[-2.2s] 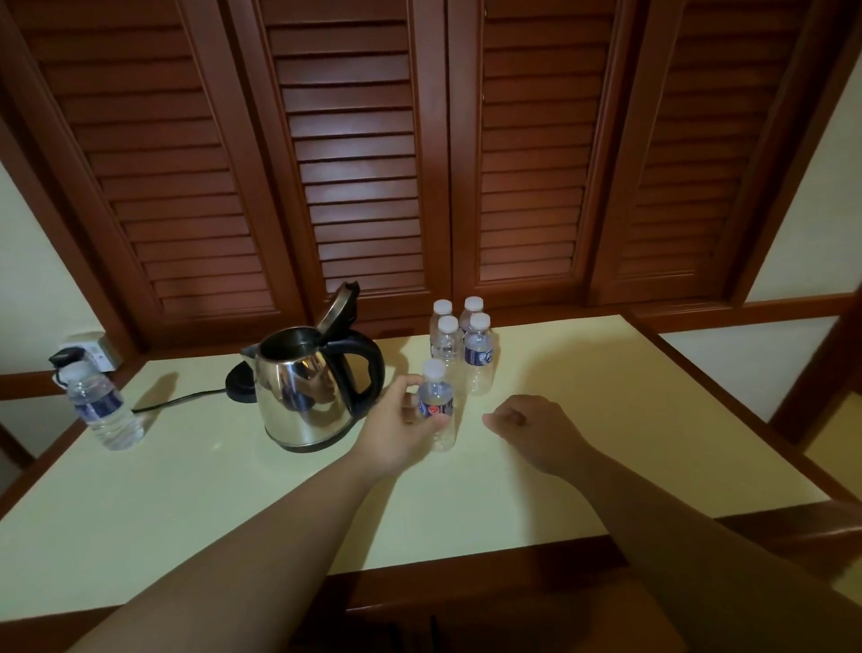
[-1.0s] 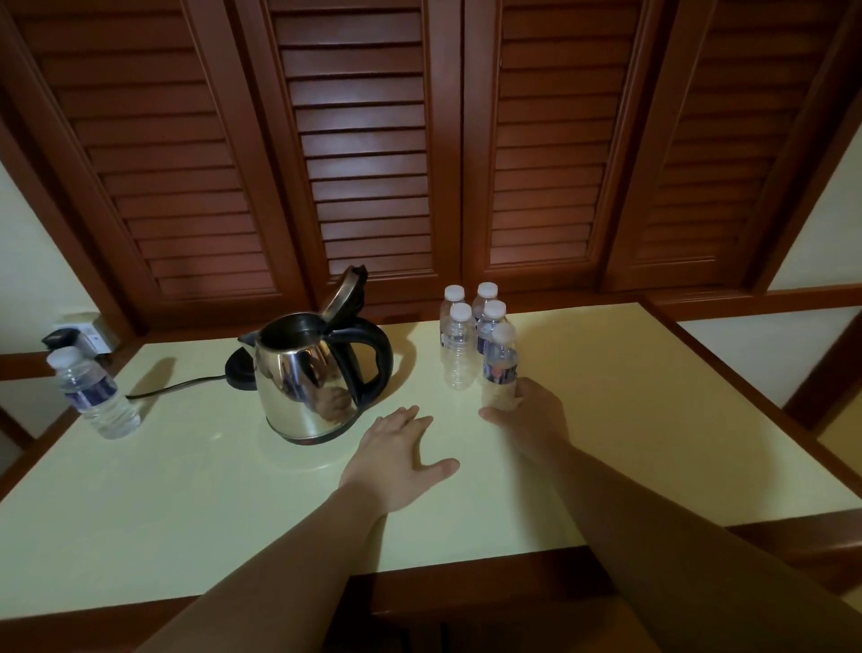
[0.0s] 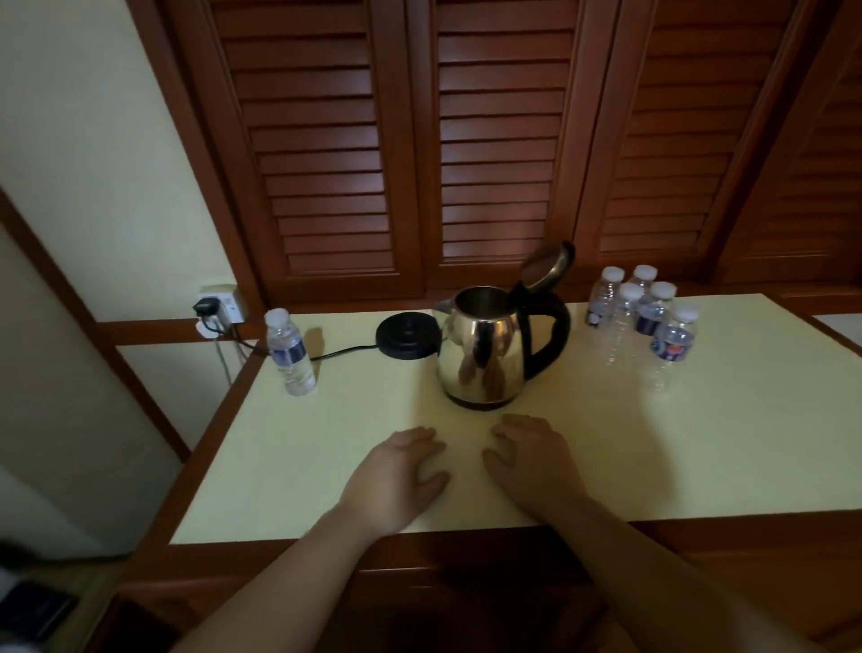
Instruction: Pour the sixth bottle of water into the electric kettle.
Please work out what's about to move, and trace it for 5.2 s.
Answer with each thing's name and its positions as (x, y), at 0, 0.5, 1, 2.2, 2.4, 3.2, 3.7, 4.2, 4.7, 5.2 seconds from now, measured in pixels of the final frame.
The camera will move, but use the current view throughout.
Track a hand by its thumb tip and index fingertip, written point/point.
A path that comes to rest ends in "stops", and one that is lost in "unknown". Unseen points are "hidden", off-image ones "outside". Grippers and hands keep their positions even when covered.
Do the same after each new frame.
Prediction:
water bottle with blue label: (290, 353) (290, 353) (348, 377) (406, 409) (407, 410) (407, 411) (406, 404) (401, 307) (416, 291) (413, 280)
white bottle cap: (276, 316) (276, 316) (340, 342) (394, 370) (395, 371) (404, 355) (494, 422) hidden hidden hidden
left hand: (448, 474)/(444, 437) (314, 397)/(265, 370) (369, 395)/(352, 384) (421, 443)/(411, 418) (422, 444)/(411, 416) (422, 445)/(412, 414) (419, 423)/(402, 390) (419, 318)/(406, 285) (429, 312)/(431, 268) (422, 299)/(432, 254)
right hand: (484, 453)/(493, 431) (461, 453)/(481, 422) (469, 448)/(482, 419) (393, 377)/(399, 378) (380, 379)/(402, 365) (402, 363)/(399, 336) (491, 425)/(492, 408) (504, 445)/(529, 396) stops

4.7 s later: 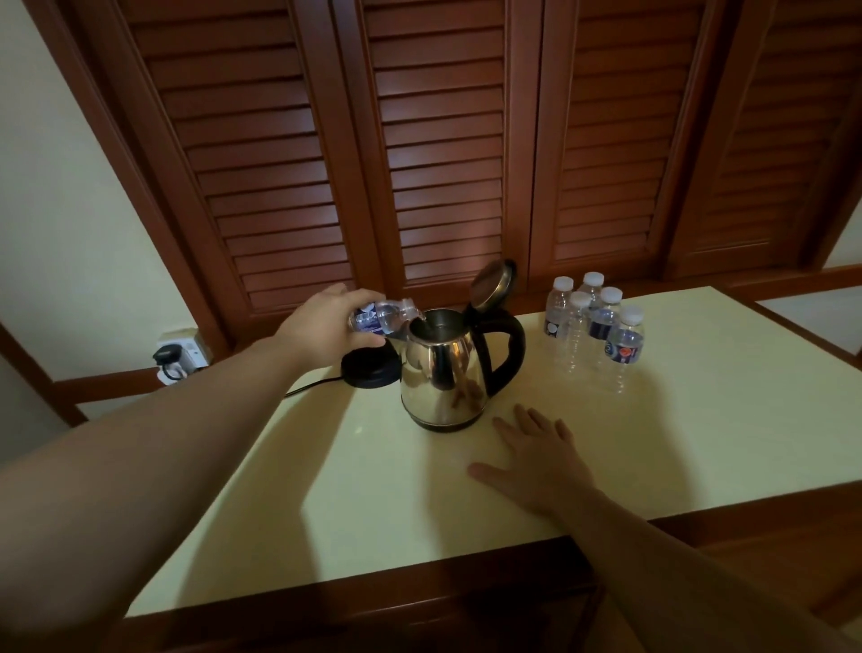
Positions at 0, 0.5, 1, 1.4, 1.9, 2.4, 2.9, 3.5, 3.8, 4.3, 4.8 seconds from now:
water bottle with blue label: (369, 320) (364, 311) (362, 300) (367, 288) (380, 275) (389, 277) (361, 299) (357, 439) (388, 435) (432, 438) (506, 431)
white bottle cap: hidden hidden hidden hidden hidden hidden hidden hidden (432, 414) (474, 425) (558, 421)
left hand: (383, 341)/(382, 296) (374, 329)/(380, 283) (370, 317)/(379, 271) (372, 308)/(386, 260) (378, 291)/(405, 249) (383, 288)/(418, 256) (379, 317)/(364, 282) (378, 461)/(368, 416) (400, 458)/(395, 411) (445, 462)/(450, 414) (519, 456)/(518, 407)
right hand: (474, 462)/(496, 412) (475, 462)/(496, 413) (474, 461)/(495, 412) (475, 461)/(496, 412) (477, 461)/(496, 411) (478, 459)/(497, 413) (479, 459)/(497, 413) (444, 462)/(455, 450) (433, 416)/(435, 408) (478, 434)/(473, 418) (551, 429)/(553, 422)

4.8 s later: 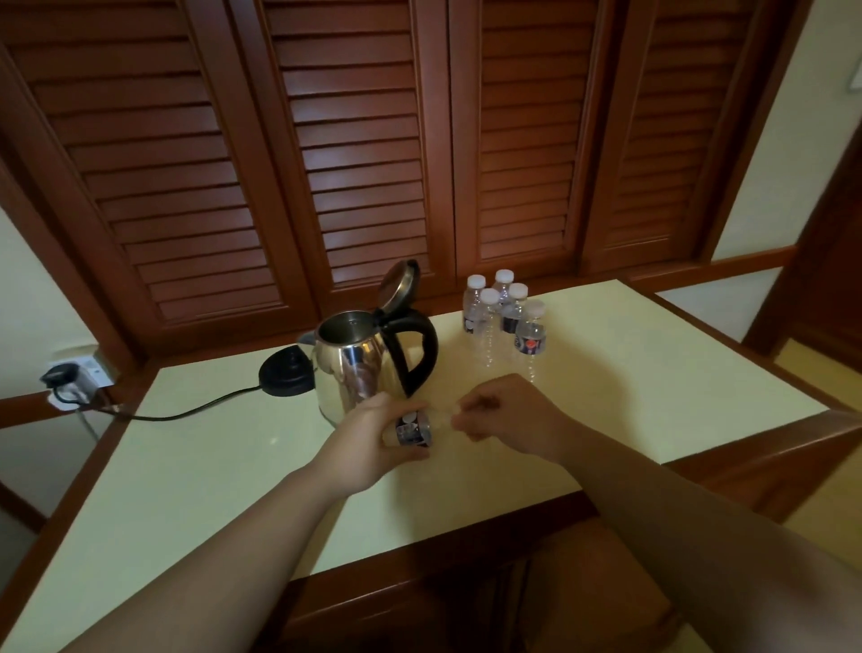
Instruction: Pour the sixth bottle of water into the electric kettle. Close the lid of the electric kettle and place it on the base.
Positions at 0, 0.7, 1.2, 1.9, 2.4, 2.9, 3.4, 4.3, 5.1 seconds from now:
water bottle with blue label: (415, 428) (500, 395) (499, 365) (501, 345) stops
white bottle cap: (458, 415) (537, 384) (498, 331) (502, 313) stops
steel electric kettle with hinged lid: (360, 369) (360, 369) (360, 369) (360, 369) (360, 369) (360, 369) (353, 375) (359, 368) (287, 326)
left hand: (427, 452)/(427, 403) (517, 415)/(519, 376) (517, 373)/(487, 354) (521, 377)/(492, 360) (441, 444)/(435, 429) (345, 412)/(316, 371) (338, 414)/(316, 370) (358, 395)/(324, 342) (283, 342)/(253, 297)
right hand: (456, 423)/(458, 416) (525, 379)/(544, 397) (558, 406)/(569, 409) (552, 409)/(552, 401) (483, 428)/(487, 432) (406, 310)/(421, 295) (328, 333)/(333, 316) (351, 382)/(390, 313) (282, 329)/(346, 270)

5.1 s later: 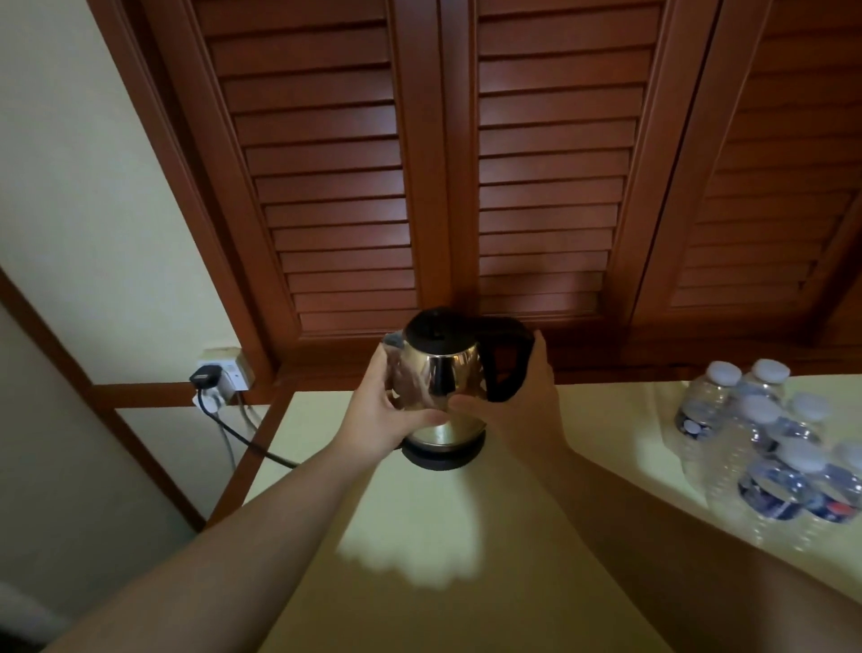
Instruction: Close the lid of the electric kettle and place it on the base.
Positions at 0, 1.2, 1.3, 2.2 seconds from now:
steel electric kettle with hinged lid: (442, 381) (435, 419) (434, 426) (423, 457)
left hand: (449, 419)/(416, 349) (438, 469)/(396, 394) (435, 481)/(392, 400) (411, 529)/(377, 443)
right hand: (449, 401)/(532, 328) (442, 447)/(521, 372) (438, 456)/(520, 377) (422, 507)/(494, 389)

